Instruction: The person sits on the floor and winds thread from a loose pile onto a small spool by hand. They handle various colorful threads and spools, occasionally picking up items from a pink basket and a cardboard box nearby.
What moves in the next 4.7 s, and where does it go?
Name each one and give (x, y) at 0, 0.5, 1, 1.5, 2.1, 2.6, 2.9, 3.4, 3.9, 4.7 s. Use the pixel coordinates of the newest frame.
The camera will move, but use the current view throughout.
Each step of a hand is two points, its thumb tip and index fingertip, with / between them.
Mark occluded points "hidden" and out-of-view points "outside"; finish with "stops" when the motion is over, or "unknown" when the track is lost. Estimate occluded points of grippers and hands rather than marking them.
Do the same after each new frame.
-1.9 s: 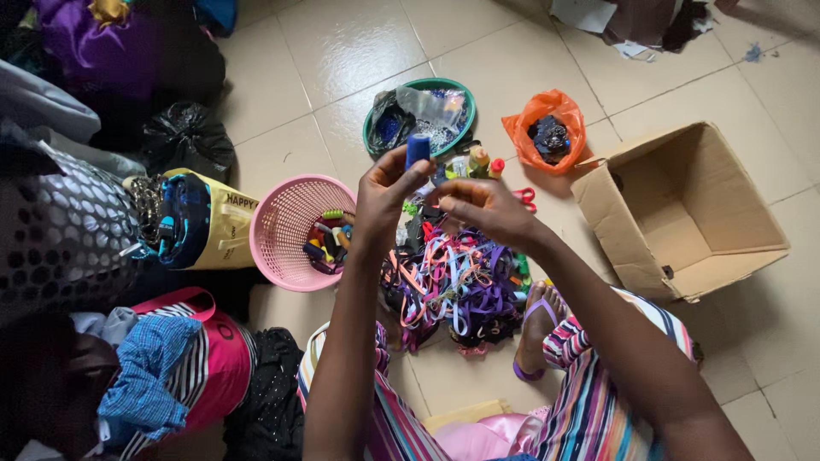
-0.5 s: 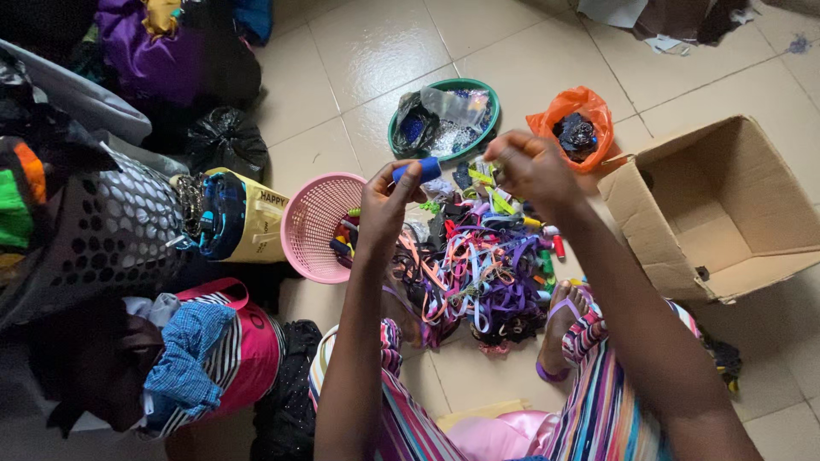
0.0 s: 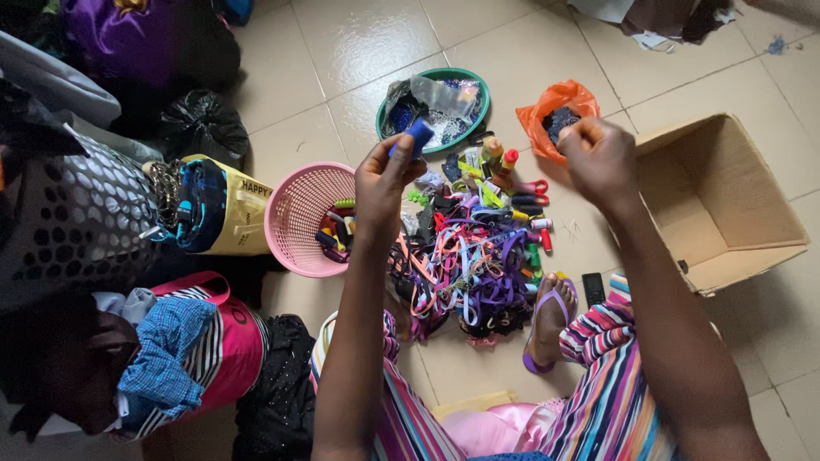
blue thread spool: (411, 141) (371, 130) (425, 137) (395, 134) (390, 135) (383, 145) (395, 149) (438, 152) (429, 158) (404, 150)
left hand: (401, 142)/(410, 139) (366, 133)/(369, 126) (413, 139)/(423, 132) (384, 134)/(397, 126) (378, 135)/(388, 124) (379, 139)/(380, 119) (397, 145)/(396, 131) (436, 151)/(442, 147) (422, 150)/(432, 149) (390, 141)/(398, 144)
right hand: (565, 133)/(567, 143) (570, 160)/(578, 165) (461, 166)/(450, 162) (497, 165)/(489, 176) (555, 130)/(547, 144) (642, 93)/(628, 106) (641, 117)/(635, 122) (477, 168)/(466, 174) (555, 120)/(543, 133) (653, 86)/(638, 97)

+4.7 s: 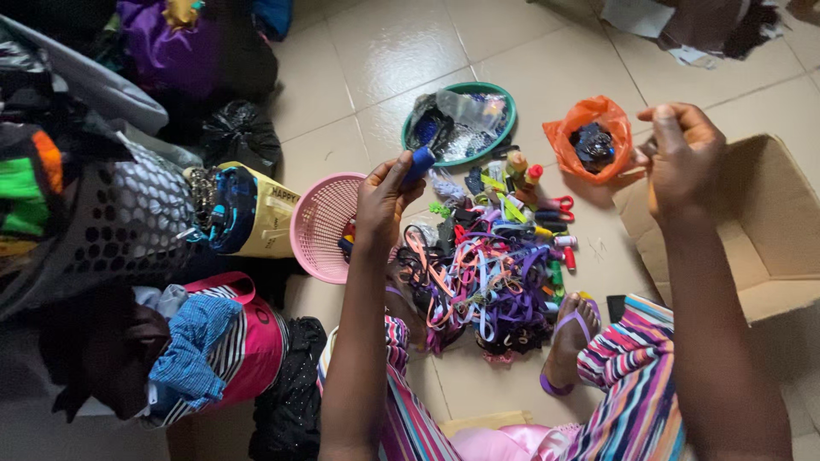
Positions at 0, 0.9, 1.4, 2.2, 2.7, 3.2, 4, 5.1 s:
blue thread spool: (416, 166) (405, 166) (420, 169) (461, 176) (476, 162) (470, 160) (456, 168) (447, 164)
left hand: (403, 158)/(411, 161) (388, 148)/(397, 168) (405, 148)/(412, 170) (445, 154)/(453, 173) (422, 144)/(459, 132) (440, 148)/(463, 134) (427, 154)/(444, 143) (426, 156)/(443, 147)
right hand: (661, 106)/(647, 116) (557, 181)/(567, 158) (532, 142)/(523, 153) (501, 189)/(497, 160) (498, 169)/(490, 156) (477, 178)/(488, 159) (473, 184)/(476, 161) (459, 179)/(464, 164)

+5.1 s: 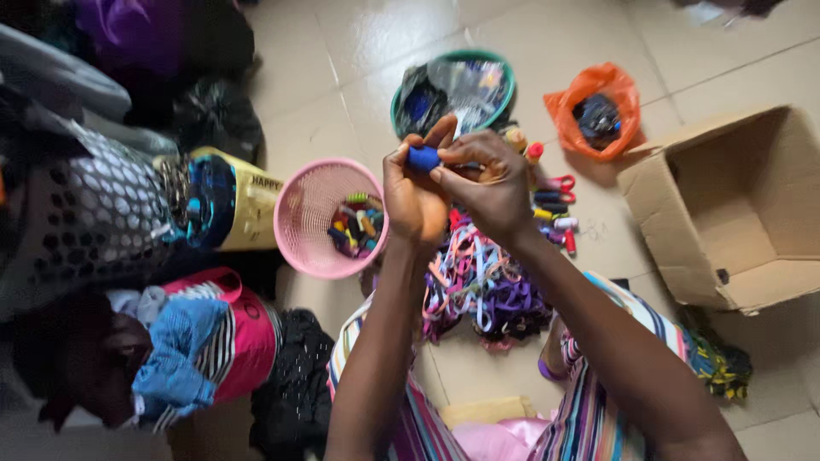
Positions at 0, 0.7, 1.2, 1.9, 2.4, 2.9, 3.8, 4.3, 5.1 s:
blue thread spool: (424, 159) (425, 181) (426, 175) (448, 154) (437, 168) (440, 178) (439, 185) (441, 180) (460, 203)
left hand: (402, 150)/(420, 139) (378, 128)/(463, 144) (377, 125)/(448, 126) (416, 147)/(455, 138) (411, 142)/(435, 161) (427, 143)/(437, 168) (424, 147)/(436, 177) (423, 150)/(439, 172) (448, 165)/(443, 179)
right hand: (437, 176)/(441, 160) (445, 188)/(444, 171) (456, 182)/(452, 166) (465, 172)/(471, 153) (467, 188)/(466, 148) (454, 197)/(450, 166) (472, 161)/(481, 162) (457, 203)/(449, 205) (478, 184)/(472, 194)

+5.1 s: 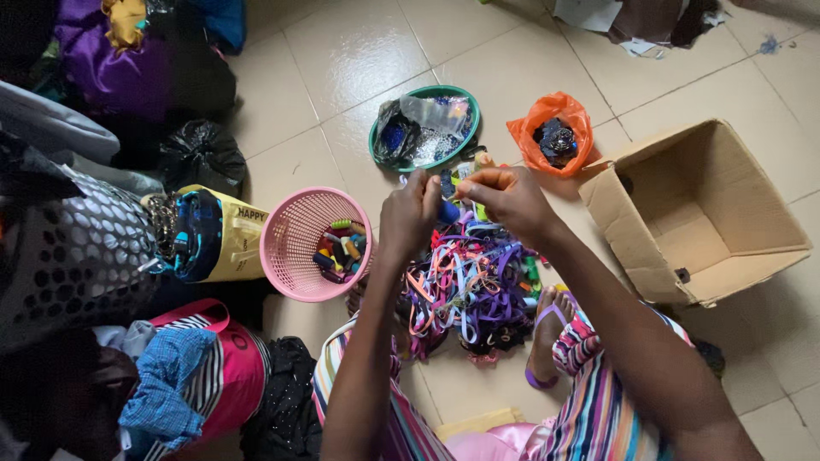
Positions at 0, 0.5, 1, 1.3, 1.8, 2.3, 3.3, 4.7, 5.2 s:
blue thread spool: (446, 211) (445, 212) (441, 211) (434, 197) (428, 198) (445, 210) (442, 213) (287, 167) (186, 214)
left hand: (434, 177)/(430, 190) (433, 178)/(434, 198) (426, 176)/(432, 196) (423, 170)/(421, 184) (438, 174)/(425, 187) (433, 175)/(428, 187) (436, 177)/(435, 190) (277, 161)/(298, 167) (190, 209)/(201, 209)
right hand: (462, 191)/(457, 202) (461, 197)/(455, 203) (452, 207)/(444, 210) (445, 210)/(440, 212) (453, 203)/(448, 208) (461, 198)/(458, 205) (454, 198)/(450, 204) (493, 196)/(479, 203) (582, 148)/(584, 152)

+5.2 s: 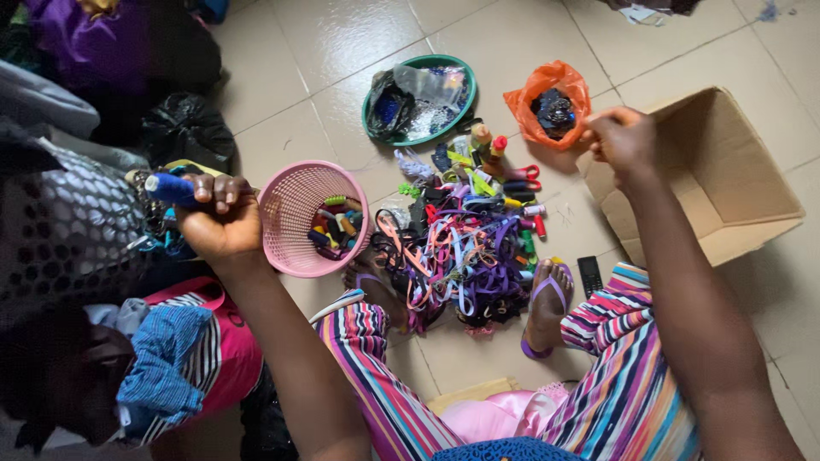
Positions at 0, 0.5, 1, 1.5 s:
blue thread spool: (174, 191) (140, 228) (313, 153) (414, 137)
left hand: (178, 186)/(189, 186) (148, 216)/(157, 221) (285, 141)/(312, 142) (402, 129)/(394, 140)
right hand: (587, 120)/(588, 123) (698, 109)/(687, 108) (471, 193)/(471, 185) (442, 163)/(434, 164)

